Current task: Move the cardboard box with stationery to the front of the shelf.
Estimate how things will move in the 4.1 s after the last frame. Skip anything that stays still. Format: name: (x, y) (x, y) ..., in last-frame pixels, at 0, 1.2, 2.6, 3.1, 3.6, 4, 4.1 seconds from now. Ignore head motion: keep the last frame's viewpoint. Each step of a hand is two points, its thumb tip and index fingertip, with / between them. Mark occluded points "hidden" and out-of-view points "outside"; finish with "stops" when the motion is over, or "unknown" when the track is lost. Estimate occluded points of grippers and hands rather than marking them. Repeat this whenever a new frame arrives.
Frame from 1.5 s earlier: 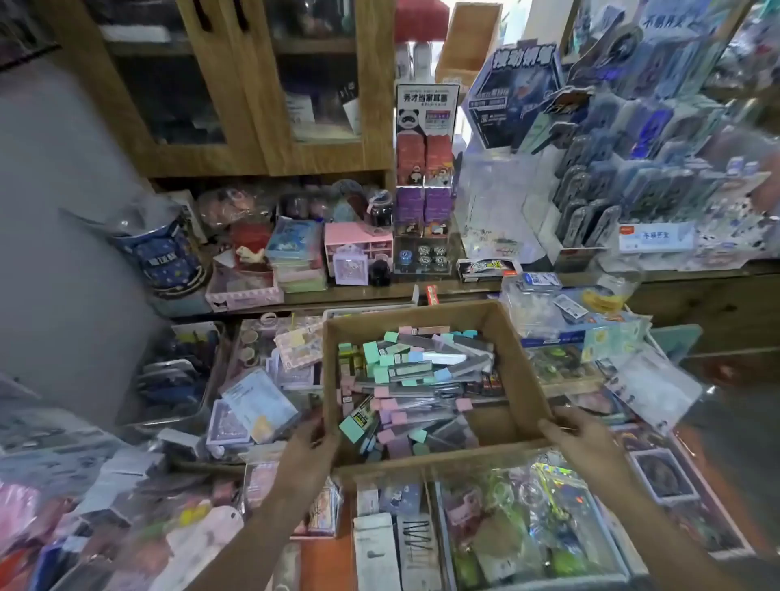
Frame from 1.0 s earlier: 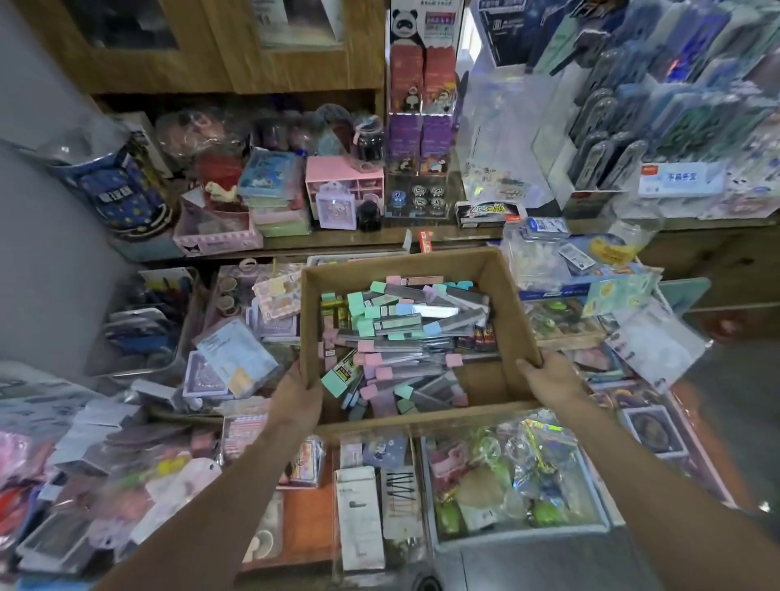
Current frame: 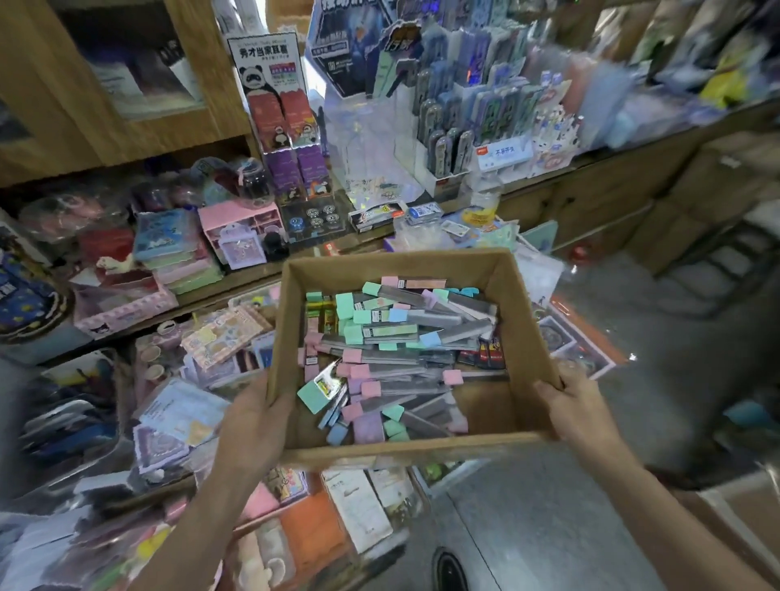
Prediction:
cardboard box of stationery: (408, 356) outside outside outside outside outside outside
left hand: (289, 386)/(298, 389) (702, 359)/(741, 353) outside outside outside unknown
right hand: (536, 383)/(524, 369) outside outside outside outside outside outside

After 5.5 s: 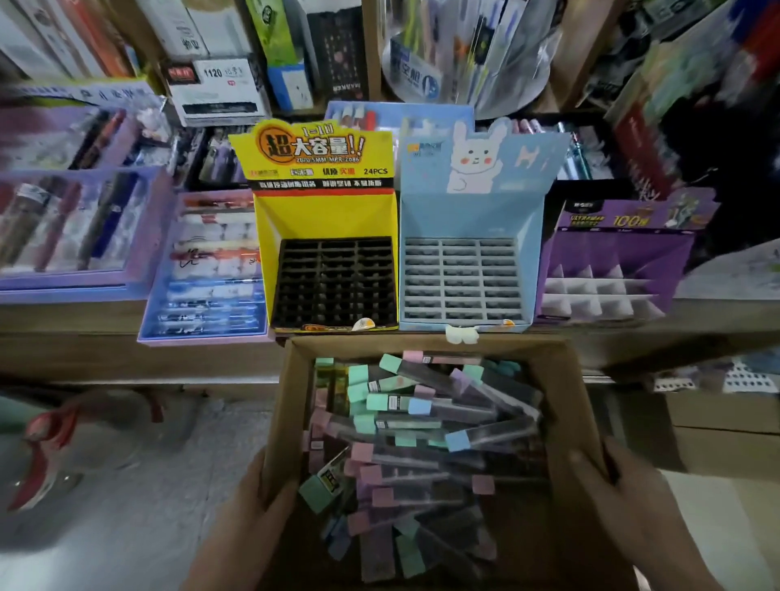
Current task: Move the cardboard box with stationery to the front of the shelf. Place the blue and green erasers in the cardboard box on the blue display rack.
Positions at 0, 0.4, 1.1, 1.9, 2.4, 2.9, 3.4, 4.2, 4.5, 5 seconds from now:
cardboard box of stationery: (436, 469) (436, 454) (432, 536) (413, 454) stops
slim blue-capped case: hidden hidden hidden (443, 397) (429, 401) (434, 406) (423, 407) (445, 288) (445, 229) (423, 221)
slim blue-capped case: (451, 412) (451, 412) (451, 412) (451, 412) (434, 411) (432, 413) (415, 404) (370, 368) stops
slim green-capped case: (397, 423) (397, 423) (397, 423) (397, 423) (392, 410) (402, 407) (386, 381) (346, 331) stops
left hand: (299, 486)/(288, 445) (294, 400)/(293, 405) (308, 408)/(304, 379) (385, 420)/(392, 391) (399, 429)/(396, 408) (406, 423)/(402, 398) (425, 408)/(437, 399) (368, 346)/(379, 337) (361, 348)/(366, 339) (366, 351)/(370, 340)
right hand: (571, 457)/(572, 454) (562, 402)/(564, 422) (553, 409)/(563, 378) (445, 399)/(442, 398) (422, 433)/(419, 388) (418, 439)/(426, 410) (402, 440)/(398, 395) (442, 293)/(443, 285) (446, 234)/(445, 228) (430, 226)/(425, 223)

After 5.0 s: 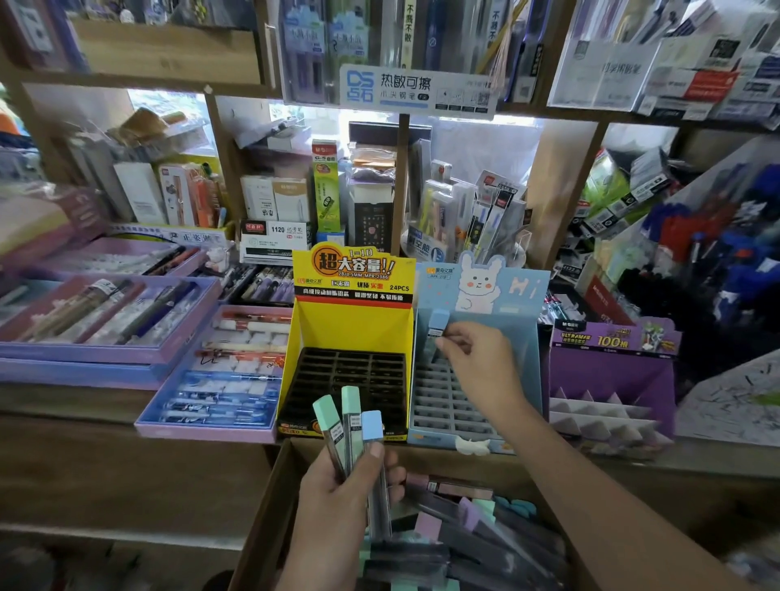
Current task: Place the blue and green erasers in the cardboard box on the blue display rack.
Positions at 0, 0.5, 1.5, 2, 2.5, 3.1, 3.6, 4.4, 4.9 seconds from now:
slim blue-capped case: (377, 473) (382, 475) (423, 422) (424, 417) (463, 334) (446, 337) (445, 337) (448, 330) (448, 330)
slim green-capped case: (353, 429) (360, 430) (382, 438) (373, 435) (373, 443) (373, 443) (382, 442) (411, 429) (481, 333)
slim green-capped case: (333, 436) (336, 437) (351, 440) (340, 436) (339, 431) (341, 431) (338, 436) (354, 445) (339, 435)
left hand: (375, 447)/(380, 436) (384, 449)/(387, 439) (397, 456)/(403, 449) (401, 456)/(397, 443) (379, 444)/(394, 435) (379, 446)/(393, 432) (382, 448)/(382, 432) (386, 445)/(410, 442) (369, 452)/(373, 449)
right hand: (441, 339)/(435, 337) (433, 341)/(431, 347) (447, 381)/(431, 366) (442, 389)/(444, 372) (479, 317)/(483, 302) (460, 322)/(459, 310) (459, 335)/(454, 317) (425, 389)/(427, 382) (493, 319)/(499, 312)

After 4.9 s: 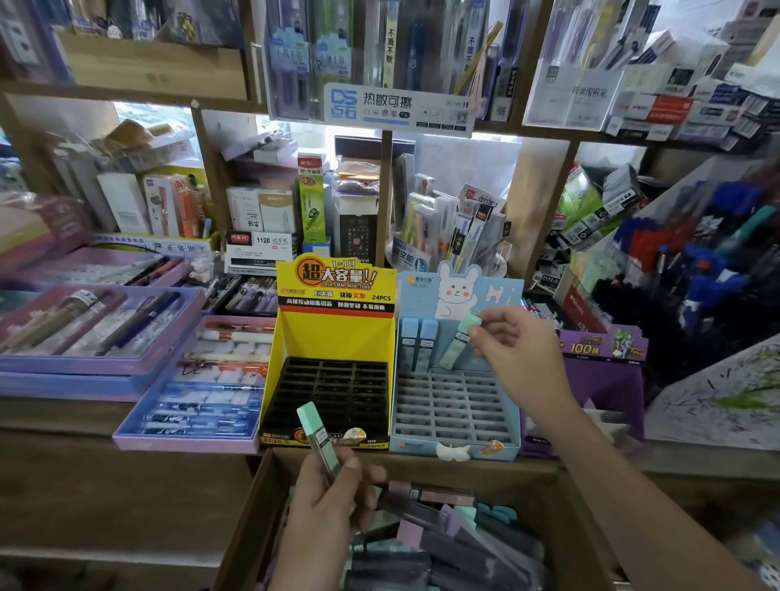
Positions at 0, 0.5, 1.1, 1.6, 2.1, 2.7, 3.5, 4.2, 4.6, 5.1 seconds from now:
slim green-capped case: (459, 341) (450, 345) (443, 346) stops
slim green-capped case: (321, 444) (337, 437) (344, 451) (373, 426) (448, 361) (461, 346) stops
wide purple-capped case: (483, 541) (483, 541) (483, 541) (483, 541) (483, 541) (483, 541) (483, 541) (476, 532) (465, 536) (456, 530)
left hand: (351, 460)/(354, 456) (353, 456)/(369, 443) (352, 453)/(368, 432) (382, 430)/(395, 444) (451, 373)/(442, 389) (462, 356)/(460, 358) (457, 353)/(446, 350) (426, 447)/(425, 442) (386, 533)/(387, 466) (378, 533)/(384, 510)
right hand: (471, 327)/(476, 320) (461, 331)/(458, 321) (453, 334)/(454, 328) (487, 439)/(483, 430) (483, 520)/(491, 519) (484, 516)/(493, 515) (482, 516)/(491, 517) (465, 552)/(478, 525) (455, 573)/(467, 541) (453, 560)/(445, 538)

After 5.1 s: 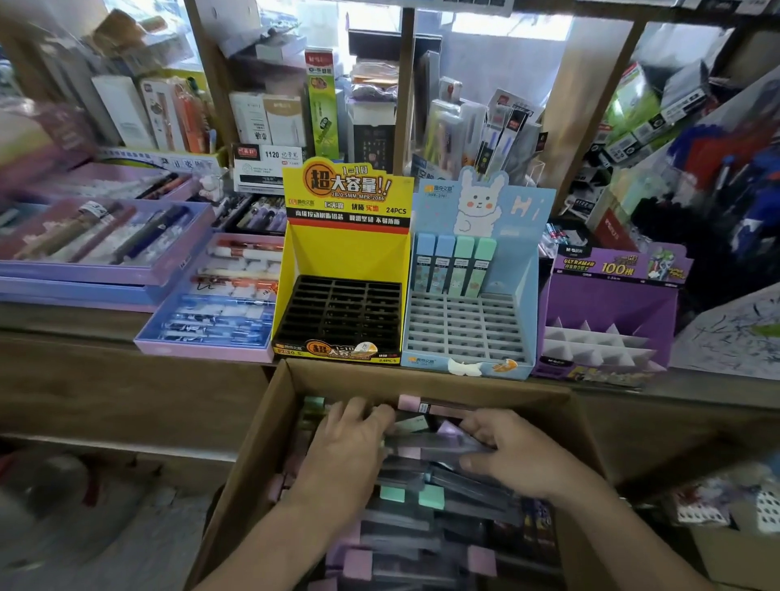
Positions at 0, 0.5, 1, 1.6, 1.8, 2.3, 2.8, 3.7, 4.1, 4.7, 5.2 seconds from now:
slim green-capped case: (406, 428) (400, 392) (369, 416) (386, 432) (382, 425) (360, 413) (360, 414) (365, 415) stops
slim pink-capped case: (436, 408) (448, 417) (433, 391) (418, 372) (418, 371) (465, 354) (462, 349) (507, 289) (523, 252) (503, 262) (499, 265)
wide purple-capped case: (463, 439) (481, 438) (461, 442) (423, 435) (420, 434) (397, 409) (394, 412) (401, 416) stops
wide green-capped case: hidden (468, 459) (452, 467) (474, 458) (481, 455) (500, 447) stops
left hand: (388, 438)/(394, 419) (389, 393)/(388, 393) (373, 385)/(381, 389) (425, 436)/(416, 402) (419, 430)/(417, 395) (397, 406)/(401, 382) (394, 409)/(391, 385) (401, 414)/(402, 387) stops
right hand: (459, 465)/(452, 446) (461, 433)/(450, 416) (453, 420)/(435, 402) (431, 402)/(422, 400) (436, 401)/(426, 400) (484, 362)/(461, 352) (475, 376)/(460, 356) (511, 276)/(514, 268) (524, 231)/(525, 235) (505, 239)/(513, 245) (513, 241)/(518, 255)

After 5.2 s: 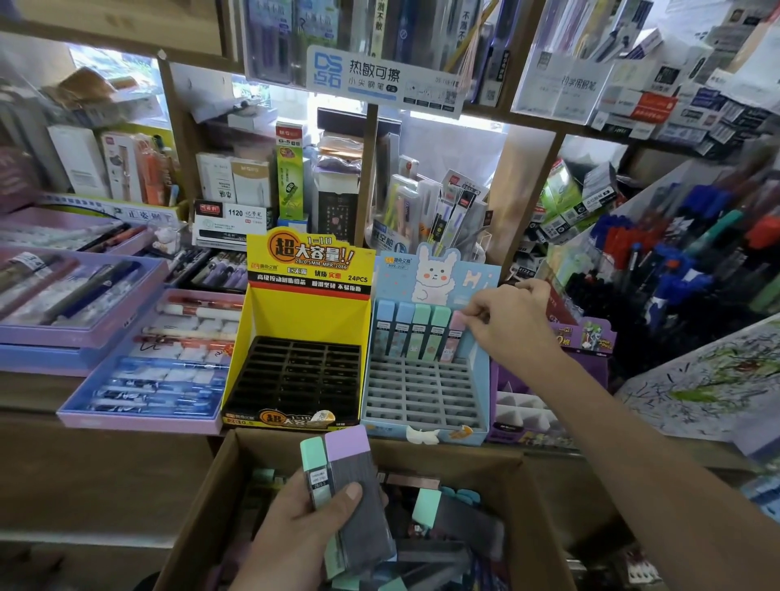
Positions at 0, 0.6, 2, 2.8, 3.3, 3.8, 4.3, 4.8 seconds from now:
slim green-capped case: (321, 497) (340, 509) (438, 331) (419, 339) stops
slim pink-capped case: (453, 336) (437, 342) stops
wide purple-capped case: (361, 496) (377, 510) (350, 499) (352, 500) (360, 498) (355, 457) (367, 460) (344, 438)
wide green-capped case: hidden hidden (330, 490) (332, 492) (336, 494) (352, 529) (341, 508) (321, 500)
left hand: (358, 495)/(363, 464) (378, 510)/(382, 468) (357, 489)/(359, 477) (362, 489)/(359, 466) (368, 490)/(360, 461) (336, 448)/(387, 485) (376, 511)/(366, 466) (364, 469)/(343, 443)
right hand: (466, 310)/(470, 323) (359, 426)/(352, 423) (454, 312)/(454, 307) (435, 320)/(430, 320) (374, 405)/(380, 419) (386, 415)/(381, 421) (405, 405)/(377, 417) (379, 407)/(368, 395)

